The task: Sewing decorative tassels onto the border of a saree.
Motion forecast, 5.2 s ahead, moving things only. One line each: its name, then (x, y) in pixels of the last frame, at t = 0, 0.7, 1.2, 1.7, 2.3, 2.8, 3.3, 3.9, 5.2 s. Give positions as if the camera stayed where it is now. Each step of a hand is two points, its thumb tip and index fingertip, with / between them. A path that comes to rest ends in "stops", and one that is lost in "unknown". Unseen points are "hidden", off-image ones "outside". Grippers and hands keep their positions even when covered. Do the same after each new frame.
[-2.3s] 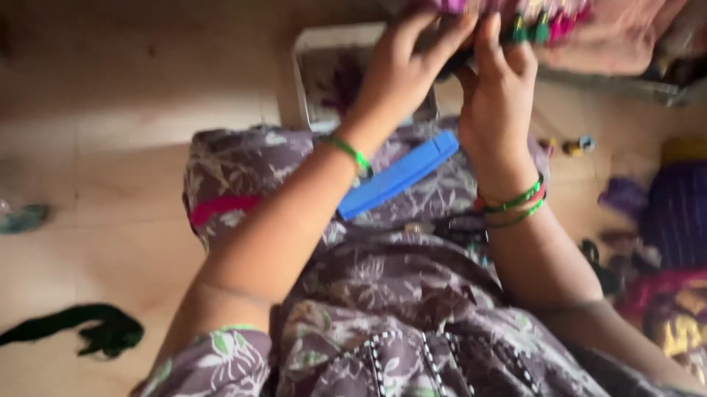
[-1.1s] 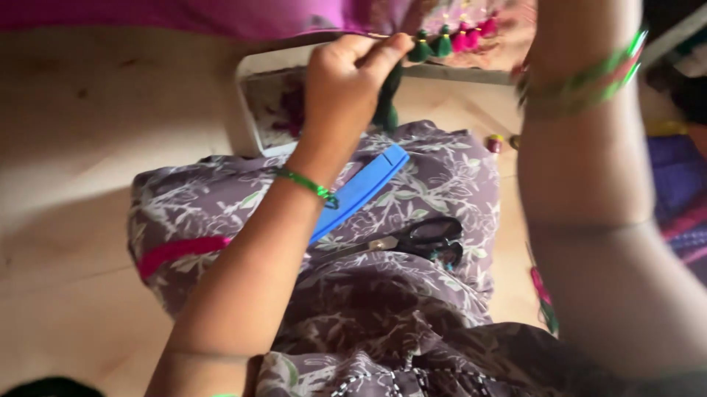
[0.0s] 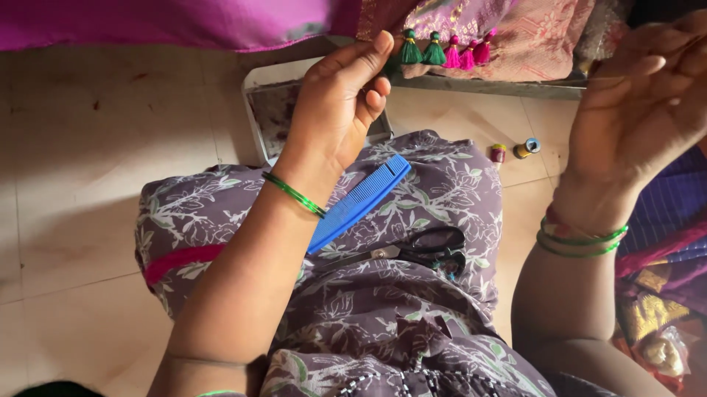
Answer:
pink and gold saree: (298, 22) (288, 20) (282, 13) (286, 11) (292, 11) (269, 8) (236, 4) (288, 5) (278, 3)
dark green thread bundle: (389, 68) (401, 96) (394, 123) (394, 111) (372, 116) (386, 126) (386, 124) (387, 121) (380, 120)
thin gold thread: (608, 77) hidden hidden hidden hidden (395, 60) hidden hidden hidden
left hand: (377, 44)/(390, 43) (397, 70)/(408, 68) (405, 64)/(414, 71) (405, 64)/(413, 70) (412, 73)/(404, 89) (403, 73)/(410, 86) (394, 50)/(391, 29) (407, 67)/(408, 67) (396, 70)/(398, 63)
right hand: (587, 67)/(571, 62) (412, 144)/(408, 80) (431, 154)/(447, 105) (417, 143)/(437, 105) (449, 79)/(449, 77) (404, 37)/(394, 27) (371, 6)/outside (450, 65)/(447, 59) (417, 66)/(417, 58)

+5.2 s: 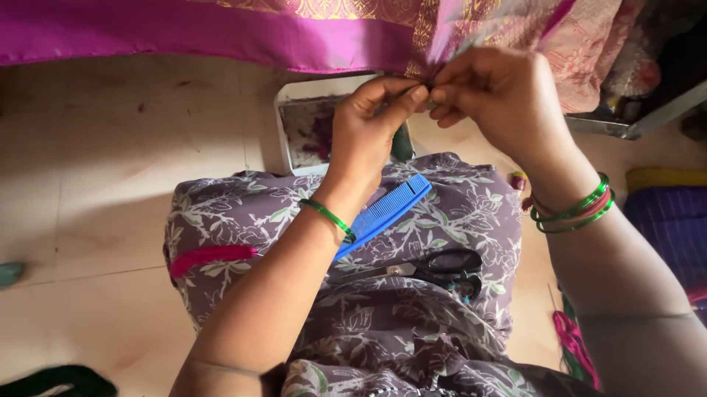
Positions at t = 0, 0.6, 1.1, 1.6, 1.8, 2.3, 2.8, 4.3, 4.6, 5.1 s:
pink and gold saree: (315, 29) (298, 26) (303, 23) (321, 26) (320, 27) (318, 28) (319, 26) (316, 25) (320, 26) (330, 26)
dark green thread bundle: (402, 139) (397, 116) (393, 94) (413, 138) (420, 111) (435, 130) hidden hidden (439, 139) (445, 105)
thin gold thread: hidden hidden (419, 75) (427, 87) hidden hidden hidden hidden hidden (444, 101)
left hand: (420, 94)/(423, 87) (412, 90)/(408, 82) (409, 86)/(403, 80) (421, 98)/(413, 86) (426, 107)/(411, 103) (426, 98)/(413, 102) (426, 99)/(418, 97) (429, 98)/(422, 94) (434, 109)/(433, 110) (430, 125)/(429, 128)
right hand: (441, 91)/(442, 84) (414, 68)/(407, 61) (413, 56)/(413, 45) (440, 87)/(435, 85) (435, 84)/(429, 86) (438, 88)/(432, 89) (430, 87)/(429, 88) (442, 92)/(435, 79) (441, 117)/(447, 95) (472, 52)/(472, 44)

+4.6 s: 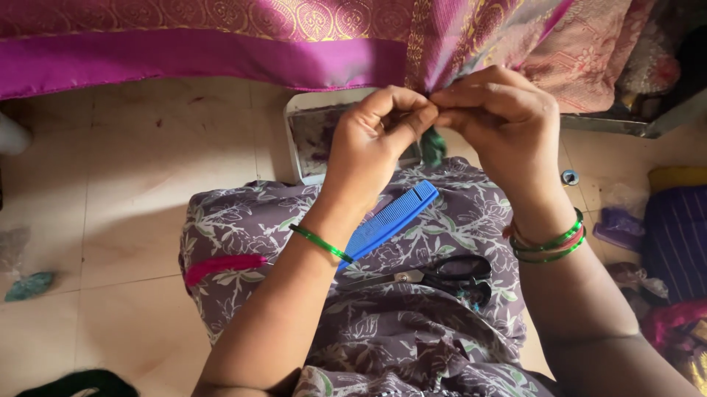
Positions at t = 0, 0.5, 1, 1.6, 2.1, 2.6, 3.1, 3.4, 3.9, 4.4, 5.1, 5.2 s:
dark green thread bundle: (432, 143) (435, 111) (427, 115) (413, 120) stops
black-handled scissors: (431, 275) (431, 275) (431, 275) (431, 275) (431, 275) (431, 275) (431, 275) (431, 275) (431, 275) (431, 275) (431, 275) (415, 279)
thin gold thread: hidden (439, 106) (436, 100) (431, 97) (431, 100) (437, 98) (437, 96) (437, 95) (437, 93) (424, 104) (413, 104) (411, 103)
left hand: (431, 114)/(430, 114) (427, 129)/(425, 132) (437, 135)/(428, 126) (417, 103)/(406, 99) (421, 91)/(404, 96) (431, 107)/(424, 98) (411, 98)/(409, 99) (431, 99)/(419, 89) (416, 85)/(399, 96) (405, 109)/(400, 112) (405, 127)/(403, 128) (405, 123)/(403, 125)
right hand: (438, 121)/(442, 100) (465, 57)/(463, 50) (441, 116)/(439, 112) (450, 106)/(450, 101) (452, 113)/(443, 109) (456, 89)/(453, 83) (433, 97)/(419, 78) (443, 95)/(439, 85) (464, 89)/(468, 85) (452, 119)/(456, 116) (437, 251)/(432, 243) (450, 276)/(439, 260)

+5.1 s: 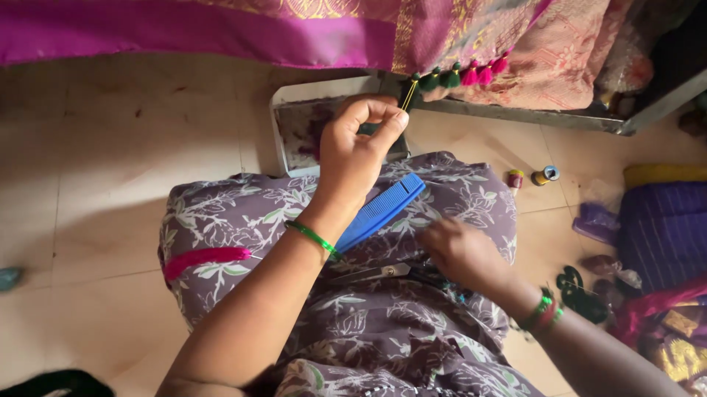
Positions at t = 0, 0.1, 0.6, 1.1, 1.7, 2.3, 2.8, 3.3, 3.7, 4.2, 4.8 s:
dark green thread bundle: (381, 128) (381, 128) (381, 128) (379, 120) (376, 111) (400, 130) (397, 132) (375, 136) (416, 179) (379, 173) (444, 132)
black-handled scissors: (409, 270) (409, 272) (477, 266) (514, 192) (521, 179) (531, 122) (510, 100) (518, 219) (447, 290) stops
thin gold thread: (410, 95) (409, 93) (406, 79) (400, 82) hidden hidden hidden hidden hidden hidden hidden
left hand: (401, 117)/(399, 119) (402, 114)/(399, 116) (401, 101)/(394, 101) (387, 89)/(379, 98) (388, 66)/(367, 69) (407, 89)/(416, 96) (406, 96)/(418, 96) (371, 120)/(382, 127) (416, 145)/(431, 154) (371, 149)/(388, 153) (410, 106)/(392, 84)
right hand: (429, 245)/(424, 236) (441, 271)/(430, 255) (517, 284)/(500, 261) (535, 238)/(517, 216) (523, 226)/(529, 202) (533, 181)/(557, 134) (545, 157)/(549, 114) (515, 254)/(507, 222) (426, 215)/(413, 180) (387, 178)/(367, 169) (442, 122)/(436, 113)

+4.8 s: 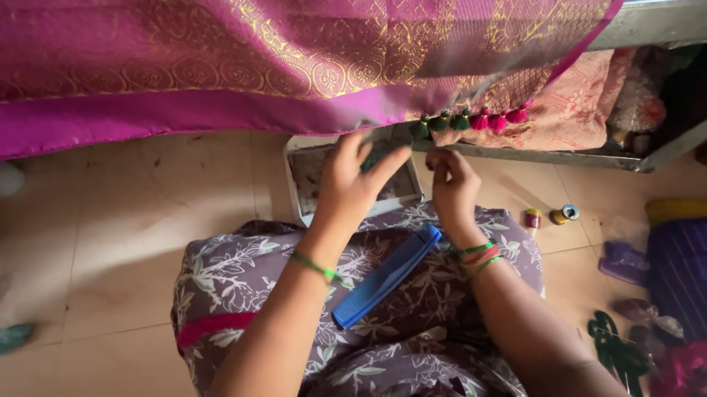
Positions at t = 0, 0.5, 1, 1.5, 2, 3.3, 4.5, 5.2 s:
pink and gold saree: (326, 64) (322, 56) (308, 60) (336, 88) stops
dark green thread bundle: (440, 171) (419, 183) (408, 185) (370, 216) (224, 273) (237, 284) stops
bright pink thread bundle: (213, 324) (213, 324) (213, 324) (213, 324) (213, 324) hidden (518, 235) (526, 234)
blue plastic comb: (387, 277) (387, 277) (387, 277) (387, 277) (387, 277) (491, 321) (482, 234) (490, 223)
left hand: (403, 152)/(386, 132) (412, 107)/(430, 115) (417, 132)/(412, 134) (390, 233)/(366, 181) (193, 283)/(192, 272) (401, 257)/(407, 247) (476, 251)/(477, 256) (476, 256)/(472, 259)
right hand: (439, 161)/(432, 153) (419, 178)/(422, 166) (410, 182)/(422, 150) (380, 204)/(376, 194) (286, 241)/(284, 238) (428, 262)/(404, 252) (535, 261)/(540, 259) (536, 253)/(539, 254)

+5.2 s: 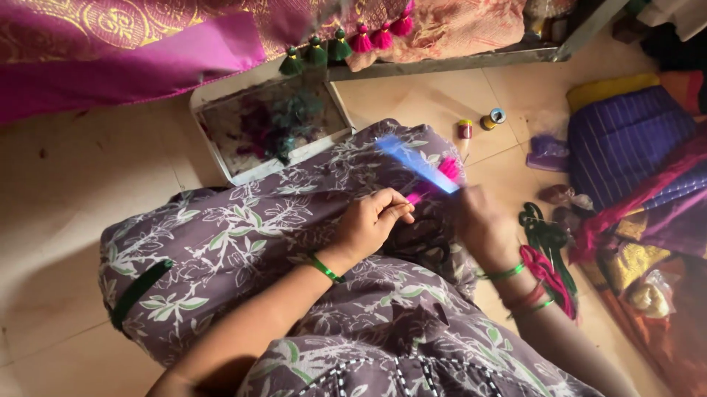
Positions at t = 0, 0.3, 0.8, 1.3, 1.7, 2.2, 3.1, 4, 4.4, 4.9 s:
pink and gold saree: (199, 42) (199, 42) (199, 42) (199, 42) (199, 42) (199, 42) (199, 42) (199, 42) (198, 23) (203, 26)
bright pink thread bundle: (440, 176) (443, 177) (433, 176) (430, 182) (407, 180) (391, 174) (336, 154) (357, 149) (300, 141) (303, 138)
blue plastic comb: (420, 168) (405, 181) (477, 135) (467, 143) (485, 139) (352, 248) stops
left hand: (408, 206)/(406, 209) (402, 202)/(401, 204) (393, 196)/(394, 199) (398, 204)/(397, 209) (376, 194)/(379, 196) (308, 171)/(306, 169) (322, 198)/(317, 200) (337, 150)/(321, 142) (309, 92)/(330, 98) (327, 109)/(341, 108)
right hand: (471, 189)/(474, 189) (470, 190)/(471, 186) (490, 192)/(489, 192) (482, 202)/(481, 197) (493, 181)/(497, 178) (451, 193)/(447, 170) (437, 78)/(434, 78) (411, 107)/(407, 103) (354, 104)/(344, 105) (365, 112)/(356, 111)

